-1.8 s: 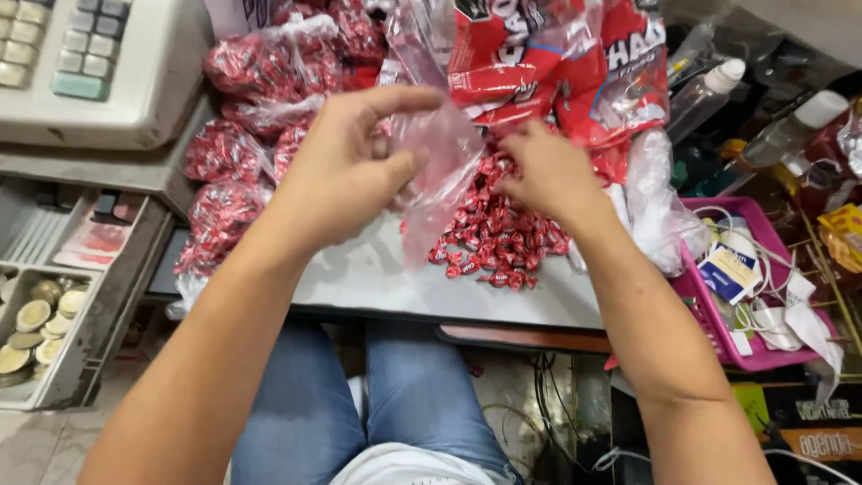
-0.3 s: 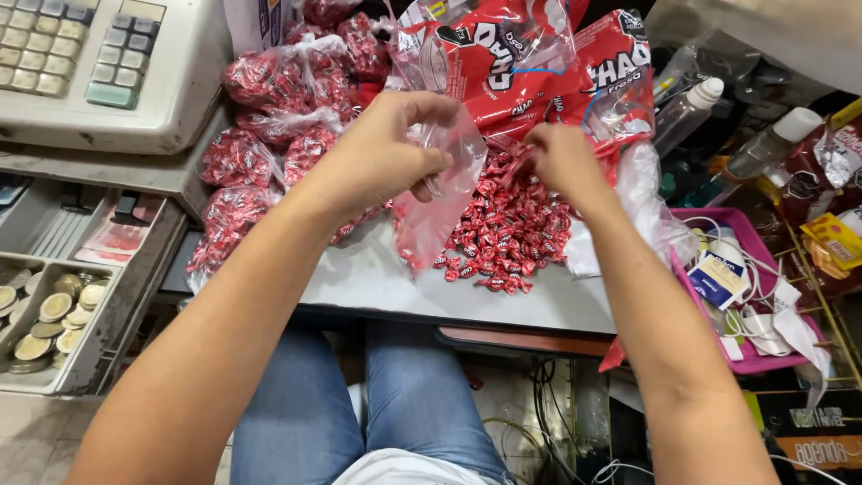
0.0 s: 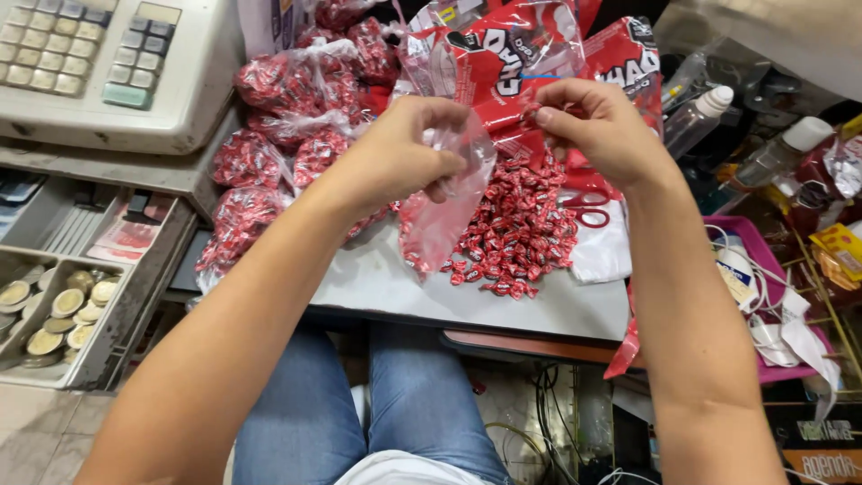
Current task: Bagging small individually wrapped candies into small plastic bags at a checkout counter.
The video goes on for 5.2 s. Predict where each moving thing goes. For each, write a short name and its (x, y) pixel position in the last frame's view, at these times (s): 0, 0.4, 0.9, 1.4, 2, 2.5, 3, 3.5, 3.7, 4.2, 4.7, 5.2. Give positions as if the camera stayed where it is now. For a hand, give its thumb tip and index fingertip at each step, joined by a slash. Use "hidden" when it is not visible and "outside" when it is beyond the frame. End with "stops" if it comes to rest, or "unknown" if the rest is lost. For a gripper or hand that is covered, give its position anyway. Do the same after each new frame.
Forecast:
handful of red wrapped candies: (536, 113) (484, 108) hidden hidden hidden hidden hidden hidden hidden hidden hidden hidden
handful of red wrapped candies: hidden hidden hidden hidden hidden (536, 161) (460, 119) hidden hidden hidden hidden hidden
left hand: (457, 166)/(470, 116) (472, 141)/(478, 112) (427, 153)/(467, 122) (437, 145)/(460, 88) (409, 154)/(444, 105) (420, 152)/(462, 115) (449, 141)/(470, 129) (415, 150)/(446, 104) (420, 153)/(460, 112) (434, 154)/(476, 120) (411, 151)/(445, 107) (416, 156)/(457, 114)
right hand: (537, 118)/(532, 112) (461, 129)/(467, 106) (461, 146)/(440, 122) (518, 192)/(514, 184) (514, 115)/(519, 102) (543, 167)/(534, 158) (454, 131)/(456, 107) (498, 189)/(523, 152) (518, 193)/(520, 182) (526, 103)/(531, 89) (487, 208)/(508, 178) (523, 124)/(521, 109)

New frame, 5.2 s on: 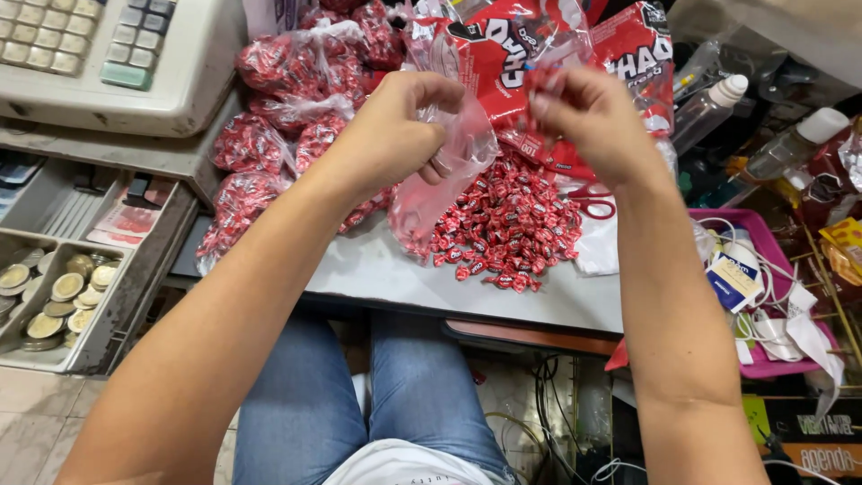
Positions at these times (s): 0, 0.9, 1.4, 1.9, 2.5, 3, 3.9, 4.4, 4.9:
handful of red wrapped candies: (545, 92) (459, 83) (454, 60) hidden hidden hidden hidden hidden hidden
handful of red wrapped candies: hidden hidden hidden hidden hidden hidden (533, 146) (487, 64) hidden
left hand: (423, 140)/(465, 98) (435, 128)/(468, 98) (425, 134)/(464, 97) (415, 140)/(447, 98) (430, 155)/(459, 105) (457, 131)/(483, 84) (445, 130)/(451, 89) (449, 139)/(470, 88) (426, 142)/(445, 84)
right hand: (531, 110)/(529, 94) (454, 81)/(448, 91) (448, 78)/(441, 78) (488, 207)/(521, 175) (523, 123)/(519, 114) (475, 83)/(460, 86) (531, 168)/(534, 162) (467, 91)/(463, 75) (524, 210)/(536, 194)

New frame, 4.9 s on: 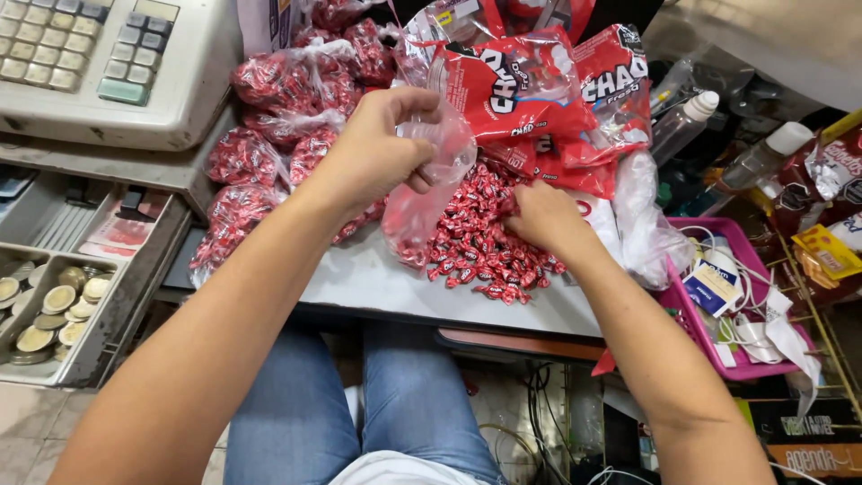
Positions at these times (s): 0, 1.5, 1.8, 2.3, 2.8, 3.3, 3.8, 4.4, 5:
small clear plastic bag: (426, 191) (429, 190) (428, 192) (416, 192) (423, 191) (425, 192) (390, 183) (466, 220) (454, 206)
left hand: (422, 155)/(439, 100) (432, 155)/(446, 96) (427, 160)/(443, 103) (411, 161)/(426, 103) (424, 161)/(437, 104) (422, 170)/(438, 107) (375, 161)/(387, 102) (470, 233)/(475, 175) (459, 170)/(458, 116)
right hand: (516, 220)/(527, 204) (501, 220)/(495, 213) (515, 161)/(516, 162) (478, 160)/(490, 140) (506, 180)/(503, 178) (481, 154)/(484, 130) (519, 198)/(506, 196) (479, 160)/(482, 138) (517, 196)/(511, 189)

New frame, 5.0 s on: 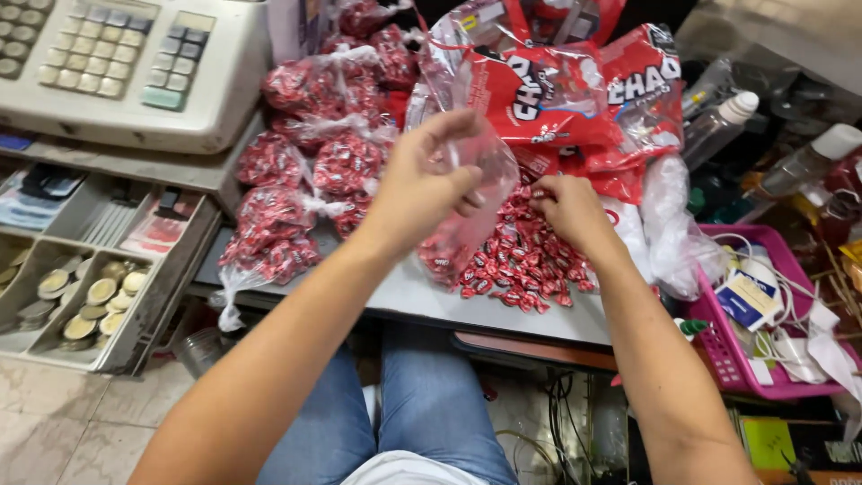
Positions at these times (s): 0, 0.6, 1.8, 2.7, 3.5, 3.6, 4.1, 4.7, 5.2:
small clear plastic bag: (469, 209) (450, 223) (429, 313) (455, 390) (445, 355) (456, 356) (468, 423) (385, 257) (336, 157)
left hand: (475, 173)/(475, 119) (441, 167)/(473, 138) (442, 328)/(455, 352) (445, 360)/(471, 331) (451, 353)/(454, 355) (456, 355)/(464, 354) (497, 381)/(496, 388) (353, 129)/(356, 114) (535, 253)/(541, 234)
right hand: (536, 200)/(531, 193) (464, 182)/(459, 147) (565, 333)/(530, 324) (462, 338)/(477, 323) (457, 348)/(455, 340) (462, 351)/(460, 339) (514, 348)/(507, 344) (492, 315)/(489, 313) (692, 274)/(687, 266)

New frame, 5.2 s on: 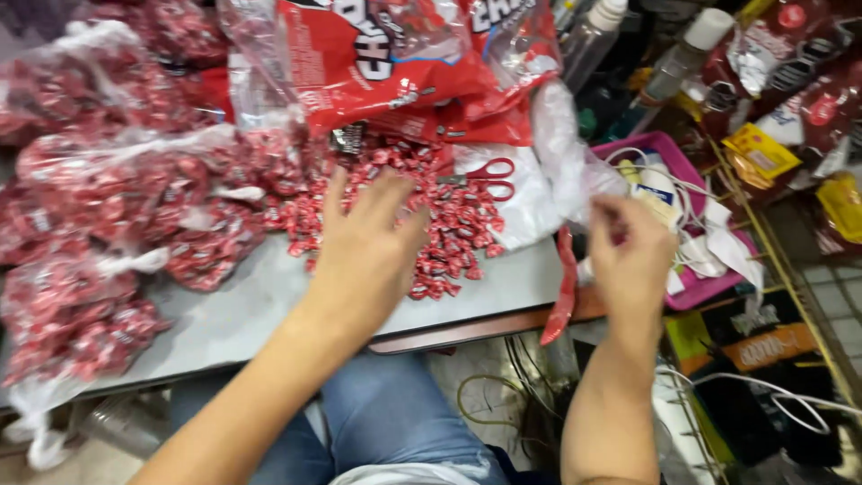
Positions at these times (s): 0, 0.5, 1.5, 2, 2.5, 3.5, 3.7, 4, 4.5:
small clear plastic bag: hidden hidden (617, 208) (664, 203) (540, 302) (321, 400) (370, 426) (426, 406) (410, 401)
red wrapped candies: hidden hidden hidden hidden hidden hidden (470, 256) (475, 350) (412, 393)
left hand: (426, 239)/(426, 215) (516, 284)/(523, 264) (570, 250)/(609, 217) (597, 240)/(572, 200) (475, 248)/(475, 265) (384, 430)/(394, 427) (399, 460)/(450, 455) (423, 411)/(443, 381) (403, 415)/(420, 364)
right hand: (593, 212)/(587, 205) (587, 204)/(579, 201) (607, 200)/(637, 185) (720, 227)/(773, 225) (592, 357)/(643, 323) (448, 274)/(442, 256) (470, 265)/(461, 250) (497, 341)/(499, 351) (422, 292)/(421, 279)

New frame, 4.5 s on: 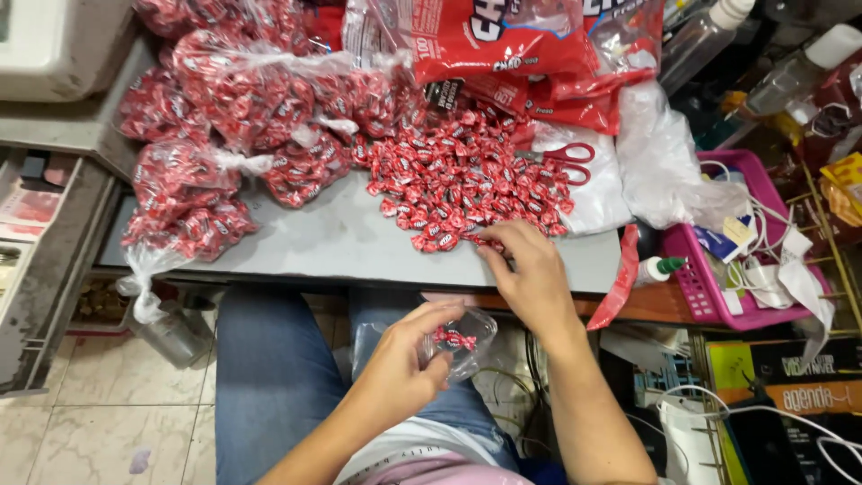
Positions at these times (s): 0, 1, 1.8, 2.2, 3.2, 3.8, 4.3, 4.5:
small clear plastic bag: (451, 345) (446, 335) (444, 149) (428, 132) (406, 134) (430, 158) (418, 148) (416, 151)
left hand: (442, 357)/(467, 314) (447, 347)/(464, 295) (440, 181)/(460, 102) (428, 136)/(449, 59) (406, 132)/(411, 58) (423, 169)/(448, 82) (412, 158)/(422, 78) (409, 162)/(423, 86)
right hand: (482, 248)/(483, 236) (498, 285)/(494, 280) (479, 150)/(491, 123) (461, 216)/(463, 183) (511, 235)/(495, 209) (457, 131)/(470, 124) (529, 176)/(525, 165) (534, 125)/(523, 102)

